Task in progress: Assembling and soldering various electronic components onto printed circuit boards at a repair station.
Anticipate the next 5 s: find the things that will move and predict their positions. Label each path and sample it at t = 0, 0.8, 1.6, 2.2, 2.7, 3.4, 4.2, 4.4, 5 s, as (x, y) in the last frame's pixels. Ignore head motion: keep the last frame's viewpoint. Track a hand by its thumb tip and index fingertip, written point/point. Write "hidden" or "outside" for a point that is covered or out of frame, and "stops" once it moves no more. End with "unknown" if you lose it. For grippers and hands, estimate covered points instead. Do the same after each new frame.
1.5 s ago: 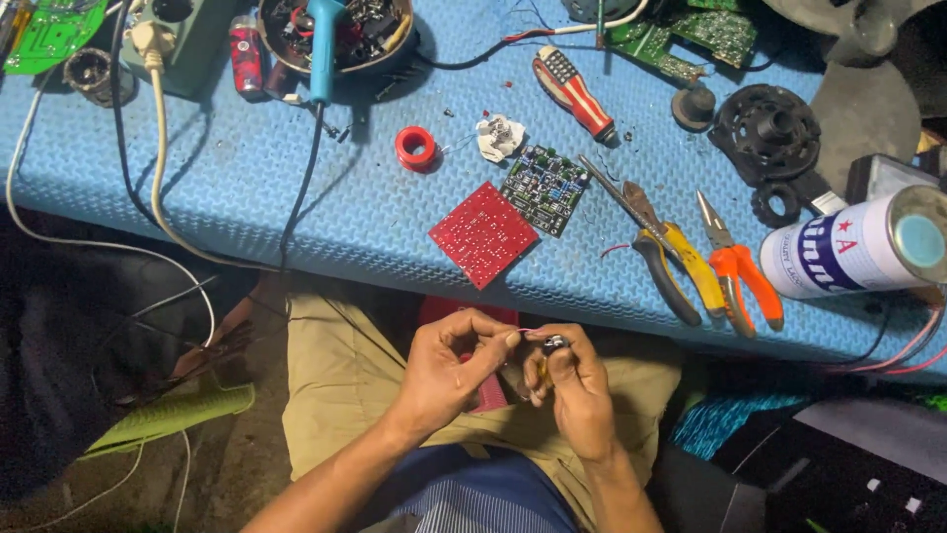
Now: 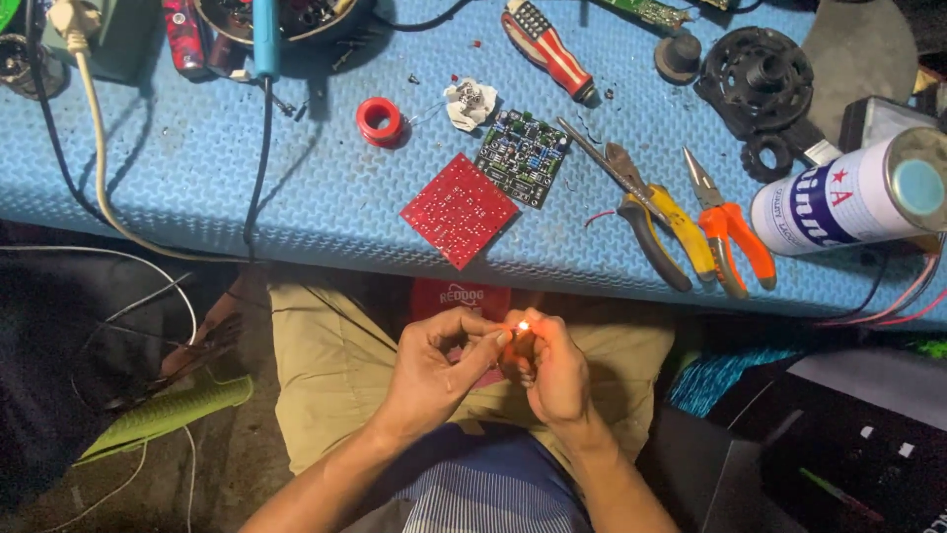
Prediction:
small cigarette lighter: (525, 346) (523, 347) (539, 375) (698, 370) (557, 427) (600, 283) (646, 298) (652, 346) (578, 426)
short red wire: (506, 330) (503, 332) (515, 338) (497, 368) (509, 371) (496, 347) (567, 218) (582, 190) (582, 190)
short red wire: (599, 216) (599, 216) (599, 216) (599, 216) (599, 216) (599, 216) (607, 273) (609, 290) (532, 363)
left hand: (502, 338)/(507, 331) (506, 336)/(504, 342) (510, 345)/(508, 345) (485, 370)/(485, 379) (501, 376)/(502, 383) (489, 352)/(481, 359) (586, 199)/(597, 181) (605, 304)/(604, 276) (527, 360)/(523, 364)
right hand: (531, 307)/(506, 333) (530, 320)/(525, 344) (528, 334)/(531, 332) (665, 311)/(671, 312) (529, 371)/(521, 363) (633, 274)/(600, 230) (650, 258)/(633, 254) (638, 300)/(631, 298) (558, 371)/(549, 364)

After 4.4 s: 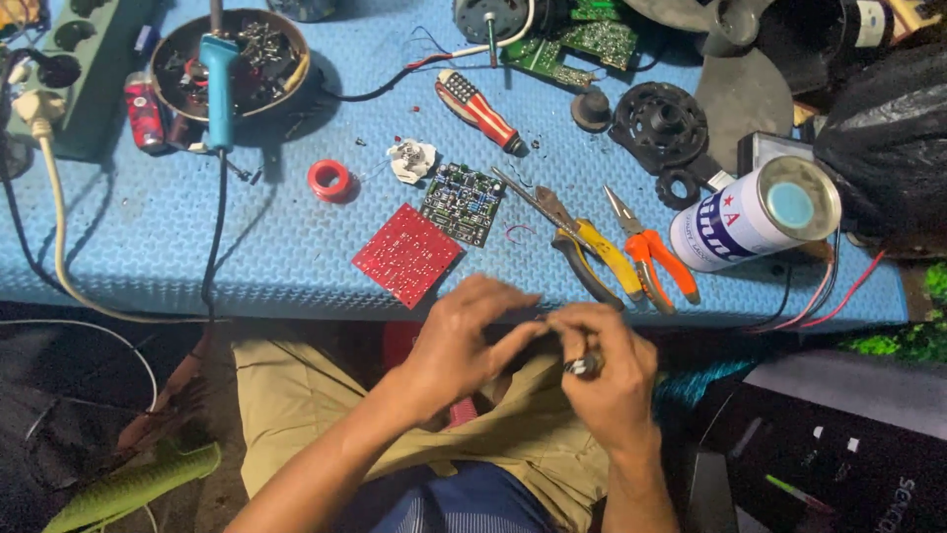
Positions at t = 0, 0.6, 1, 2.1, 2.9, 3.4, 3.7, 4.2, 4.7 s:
small cigarette lighter: (583, 363) (523, 445) (532, 413) (504, 387) (506, 390) (504, 391) (504, 390) (503, 391) (534, 398)
short red wire: (542, 315) (479, 389) (473, 383) (481, 371) stops
left hand: (538, 328)/(536, 303) (474, 388)/(472, 392) (466, 390)/(463, 388) (478, 382)/(477, 375) (483, 380)/(481, 381) (482, 378)/(482, 376) (481, 375)/(482, 372) (479, 378)/(481, 373) (475, 378)/(473, 381)
right hand: (567, 322)/(560, 321) (502, 395)/(492, 389) (486, 389)/(496, 376) (514, 360)/(488, 379) (509, 363)/(490, 385) (508, 363)/(494, 387) (509, 363)/(489, 381) (506, 366)/(497, 387) (510, 381)/(509, 366)

